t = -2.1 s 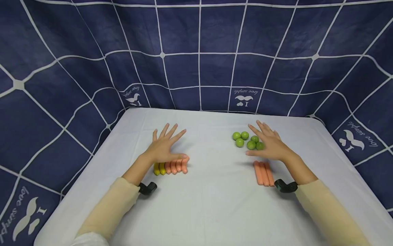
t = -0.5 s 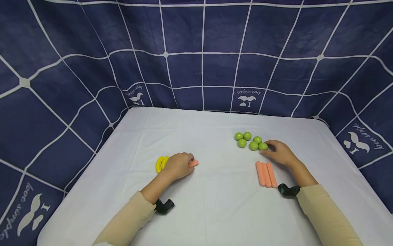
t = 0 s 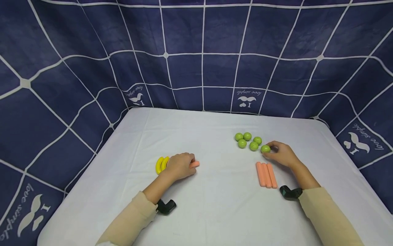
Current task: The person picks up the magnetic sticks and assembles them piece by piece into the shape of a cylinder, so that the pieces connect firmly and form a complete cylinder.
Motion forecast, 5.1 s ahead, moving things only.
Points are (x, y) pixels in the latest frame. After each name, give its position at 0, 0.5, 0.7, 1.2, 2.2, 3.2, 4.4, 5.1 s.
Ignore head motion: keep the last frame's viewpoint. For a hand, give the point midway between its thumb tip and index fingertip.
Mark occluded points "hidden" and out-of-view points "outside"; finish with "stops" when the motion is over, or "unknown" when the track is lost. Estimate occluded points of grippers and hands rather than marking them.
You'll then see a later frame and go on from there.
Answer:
pink curved magnetic stick: (194, 164) (196, 160) (198, 159) (202, 157) (209, 155) (215, 155) stops
green magnetic ball: (265, 149) (266, 147) (264, 147) (253, 148) (237, 151) (226, 154) (226, 161) (226, 161)
left hand: (191, 168) (195, 164) (197, 162) (201, 160) (209, 158) (215, 158) (216, 157) (194, 154)
right hand: (265, 151) (265, 150) (263, 149) (253, 150) (235, 154) (224, 156) (225, 163) (224, 163)

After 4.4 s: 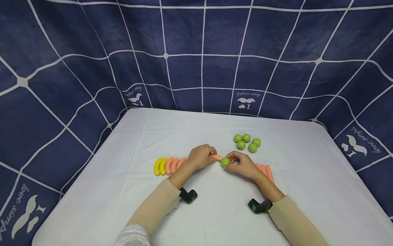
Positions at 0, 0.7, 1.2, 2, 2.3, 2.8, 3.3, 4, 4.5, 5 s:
pink curved magnetic stick: (181, 163) (181, 163) (180, 168) (191, 166) (200, 166) (214, 172) (219, 174) (220, 173) (220, 175) (224, 177)
left hand: (215, 159) (193, 155) (181, 164) (187, 168) (196, 169) (210, 176) (218, 179) (218, 178) (216, 167) (214, 163)

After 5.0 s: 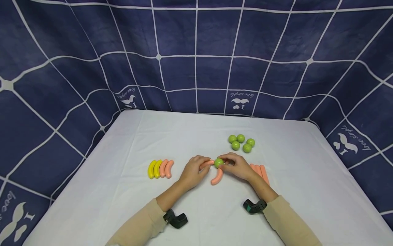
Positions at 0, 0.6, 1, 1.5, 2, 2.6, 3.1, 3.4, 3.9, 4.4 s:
pink curved magnetic stick: (208, 163) (211, 173) (210, 178) (213, 185) (217, 178) stops
pink curved magnetic stick: (218, 178) (230, 175) (228, 172) (222, 167) (217, 161) (216, 160) stops
green magnetic ball: (219, 163) (217, 162) (214, 164) (211, 168) (206, 166) stops
right hand: (217, 164) (219, 164) (216, 167) (216, 168) (221, 163) (221, 163) (239, 151) (247, 147) (246, 150) (246, 152)

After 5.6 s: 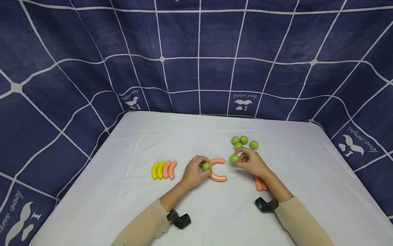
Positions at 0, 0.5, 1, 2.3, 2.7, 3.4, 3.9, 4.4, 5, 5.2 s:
green magnetic ball: (254, 145) (254, 145) (254, 145) (254, 145) (254, 145) (254, 145) (254, 145) (256, 146) (249, 149) (246, 150)
right hand: (233, 161) (227, 165) (225, 162) (236, 154) (245, 148) (255, 142) (255, 145) (256, 147) (249, 151) (246, 152)

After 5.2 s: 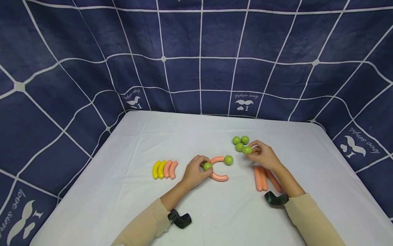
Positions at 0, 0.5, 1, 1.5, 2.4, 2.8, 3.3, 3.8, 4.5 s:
pink curved magnetic stick: (219, 178) (219, 178) (219, 178) (219, 178) (217, 180) (218, 180) (215, 180) (205, 177) (205, 169)
pink curved magnetic stick: (217, 159) (217, 159) (217, 159) (217, 159) (217, 159) (217, 159) (221, 161) (223, 168) (226, 175)
green magnetic ball: (228, 160) (228, 160) (228, 160) (228, 160) (228, 160) (228, 160) (232, 167) (229, 181) (225, 185)
green magnetic ball: (247, 150) (240, 156) (235, 167) (232, 174) (230, 178) (230, 178) (225, 183) (209, 185) (204, 184)
right hand: (247, 153) (240, 158) (234, 171) (230, 177) (229, 171) (227, 158) (227, 165) (226, 176) (214, 165)

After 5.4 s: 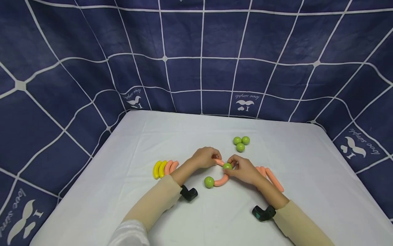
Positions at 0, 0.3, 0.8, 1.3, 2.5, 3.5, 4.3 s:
pink curved magnetic stick: (173, 167) (173, 167) (173, 167) hidden (181, 165) (201, 155) (206, 155)
green magnetic ball: (209, 182) (205, 175) (204, 172) stops
left hand: (217, 164) (222, 162) (218, 156) (185, 159) (179, 167) (198, 158) (203, 158)

